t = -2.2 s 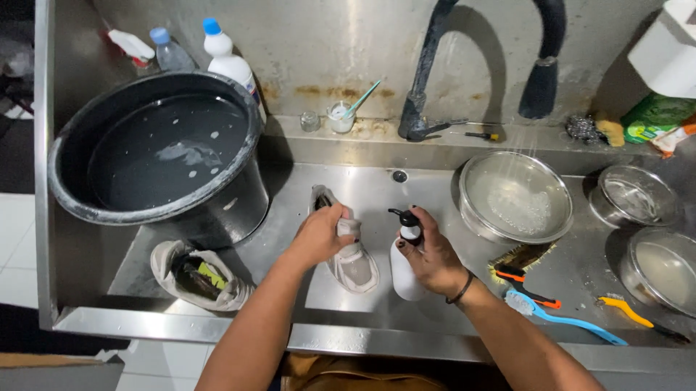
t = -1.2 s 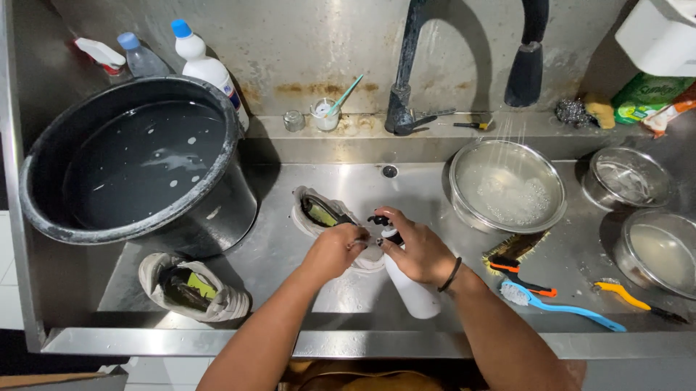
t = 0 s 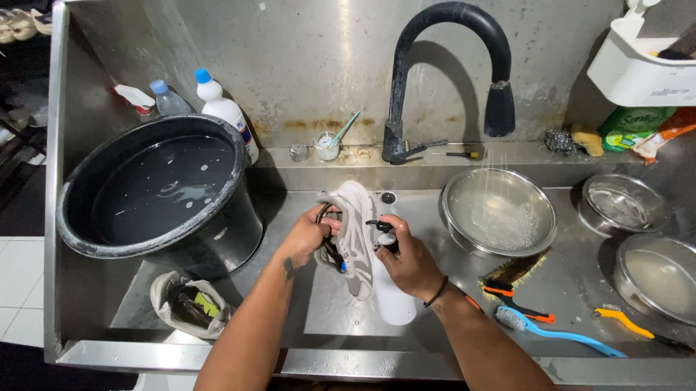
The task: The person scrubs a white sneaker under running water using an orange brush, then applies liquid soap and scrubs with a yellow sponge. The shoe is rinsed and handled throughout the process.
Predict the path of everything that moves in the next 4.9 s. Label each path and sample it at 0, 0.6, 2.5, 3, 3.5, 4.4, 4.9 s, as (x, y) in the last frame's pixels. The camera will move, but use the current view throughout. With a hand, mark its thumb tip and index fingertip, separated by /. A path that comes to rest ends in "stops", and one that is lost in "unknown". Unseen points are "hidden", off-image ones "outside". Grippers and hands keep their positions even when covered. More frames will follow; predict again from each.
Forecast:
white and grey sneaker: (350, 237) (358, 210) (339, 256) (346, 248) (349, 239) (357, 246) (353, 246)
white bottle with black pump: (391, 277) (413, 262) (591, 274) stops
orange and black handled brush: (468, 299) (468, 299) (468, 299) (468, 299) (449, 285) (586, 312) (586, 312)
left hand: (329, 231)/(341, 210) (350, 224)/(365, 217) (321, 221)/(316, 213) (323, 208)/(302, 204) (380, 271)/(391, 234) (352, 227)/(356, 204) (339, 226)/(330, 225)
right hand: (378, 246)/(383, 220) (378, 221)/(378, 190) (539, 262)/(529, 245) (456, 287)/(448, 283) (448, 295)/(442, 269) (487, 289)/(491, 284) (490, 291)/(503, 272)

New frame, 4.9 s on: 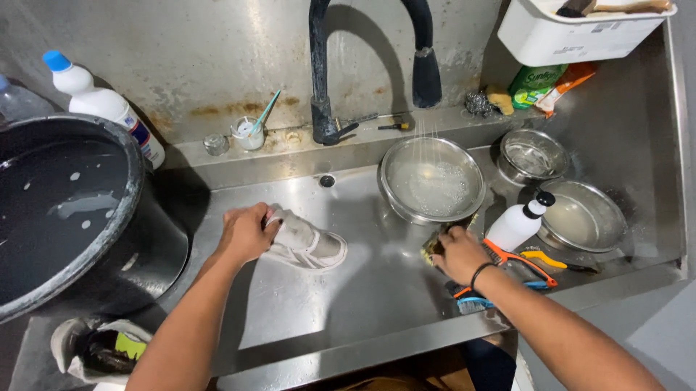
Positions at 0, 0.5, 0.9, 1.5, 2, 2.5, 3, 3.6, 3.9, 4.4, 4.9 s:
white and grey sneaker: (296, 241) (282, 239) (280, 228) (284, 227) (280, 230) (284, 230) (280, 247) (279, 251) (281, 254) (287, 237) (284, 246)
wooden scrub brush with yellow bristles: (444, 241) (408, 215) (339, 183) (316, 194) (303, 202) (347, 164) (267, 219) (272, 220) (280, 224) (334, 198) (282, 208)
left hand: (278, 222)/(267, 223) (273, 233)/(270, 219) (275, 240)/(267, 224) (282, 248)/(277, 225) (277, 247)/(264, 213) (280, 250)/(265, 218) (277, 249)/(272, 245) (273, 247)/(279, 233) (283, 249)/(286, 236) (283, 250)/(285, 229) (274, 235)/(278, 235)
right hand: (433, 257)/(442, 236) (401, 236)/(405, 209) (342, 191)/(339, 178) (315, 202)/(318, 187) (301, 212)/(303, 202) (346, 174)/(351, 154) (268, 230)/(266, 222) (269, 233)/(268, 215) (281, 239)/(280, 218) (333, 213)/(336, 197) (286, 217)/(288, 210)

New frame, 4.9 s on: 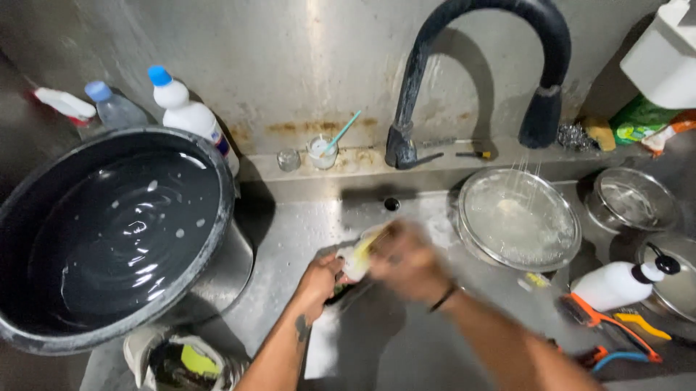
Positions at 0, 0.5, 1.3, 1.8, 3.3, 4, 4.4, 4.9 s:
white and grey sneaker: (348, 272) (358, 264) (345, 269) (356, 260) (358, 259) (354, 269) (367, 256) (375, 290)
wooden scrub brush with yellow bristles: (370, 248) (407, 222) (365, 243) (493, 210) (392, 228) (370, 250) (407, 220) (509, 228)
left hand: (341, 260)/(342, 258) (344, 262)/(356, 253) (335, 261)/(340, 252) (364, 267)/(352, 255) (355, 269)/(355, 249) (348, 259)/(355, 258) (351, 256)/(355, 265) (365, 291)/(365, 296)
right hand: (366, 252)/(370, 245) (400, 228)/(403, 221) (355, 251)/(359, 246) (481, 218)/(496, 204) (388, 237)/(391, 232) (359, 268)/(362, 248) (395, 223)/(406, 210) (492, 235)/(509, 222)

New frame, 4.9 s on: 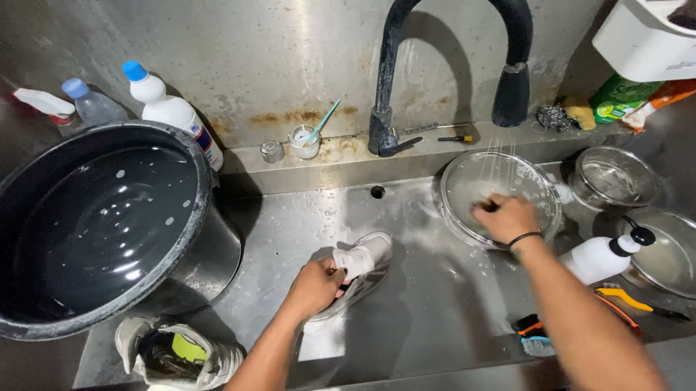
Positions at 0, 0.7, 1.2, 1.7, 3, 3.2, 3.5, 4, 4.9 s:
white and grey sneaker: (355, 272) (346, 266) (346, 249) (339, 258) (340, 276) (339, 276) (335, 278) (333, 273) (348, 257)
wooden scrub brush with yellow bristles: (487, 206) (367, 271) (366, 264) (345, 221) (357, 254) (354, 246) (345, 260) (339, 261) (369, 230)
left hand: (344, 272)/(346, 278) (330, 272)/(324, 278) (333, 263)/(332, 265) (335, 266)/(328, 269) (338, 251)/(340, 263) (336, 253)/(341, 266) (325, 259)/(331, 266) (326, 257)/(333, 261) (356, 267)/(352, 246)
right hand: (470, 214)/(488, 201) (364, 299)/(358, 273) (362, 291)/(358, 260) (335, 235)/(348, 223) (352, 268)/(350, 246) (350, 260)/(350, 242) (337, 274)/(338, 257) (334, 275)/(334, 256) (398, 239)/(386, 214)

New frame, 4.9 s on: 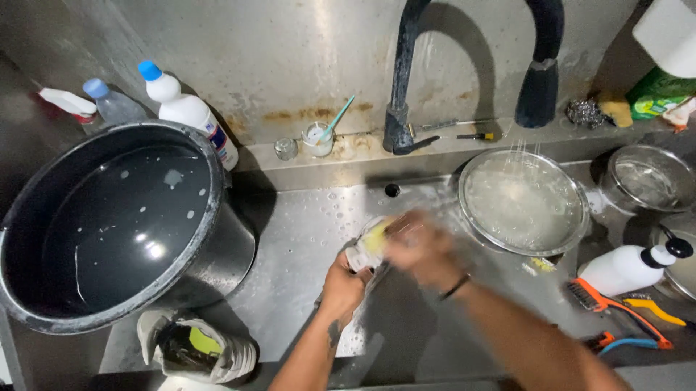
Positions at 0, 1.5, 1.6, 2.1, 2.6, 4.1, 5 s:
white and grey sneaker: (361, 261) (358, 279) (363, 261) (363, 258) (379, 261) (374, 253) (371, 263)
wooden scrub brush with yellow bristles: (383, 236) (349, 257) (375, 229) (372, 226) (494, 198) (407, 222) (364, 249)
left hand: (369, 271)/(366, 249) (383, 270)/(375, 246) (382, 275)/(377, 252) (369, 257)/(378, 245) (378, 279)/(380, 242) (386, 264)/(381, 237) (401, 253)/(390, 222)
right hand: (412, 246)/(401, 220) (346, 263)/(350, 244) (360, 239)/(366, 233) (364, 243)/(370, 244) (476, 202)/(484, 194) (386, 240)/(390, 235) (362, 254)/(367, 238)

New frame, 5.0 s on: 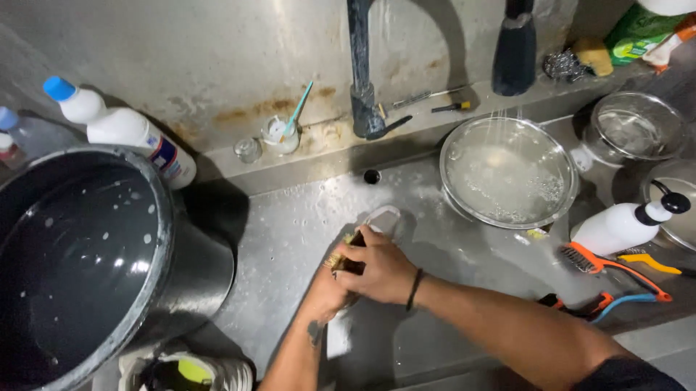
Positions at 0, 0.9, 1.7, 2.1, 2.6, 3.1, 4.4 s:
white and grey sneaker: (357, 266) (367, 261) (350, 262) (347, 272) (337, 273) (332, 278) (350, 269)
wooden scrub brush with yellow bristles: (348, 252) (494, 178) (393, 201) (494, 174) (381, 221) (348, 245) (495, 178)
left hand: (387, 251)/(371, 218) (351, 254)/(356, 242) (329, 262)/(339, 252) (369, 227)/(360, 211) (342, 294)/(332, 250) (341, 289)/(314, 242) (350, 292)/(348, 248)
right hand: (346, 258)/(350, 238) (471, 174)/(490, 158) (380, 220)/(384, 201) (480, 184)/(490, 166) (369, 225)/(373, 213) (345, 245)/(342, 231) (475, 180)/(489, 163)

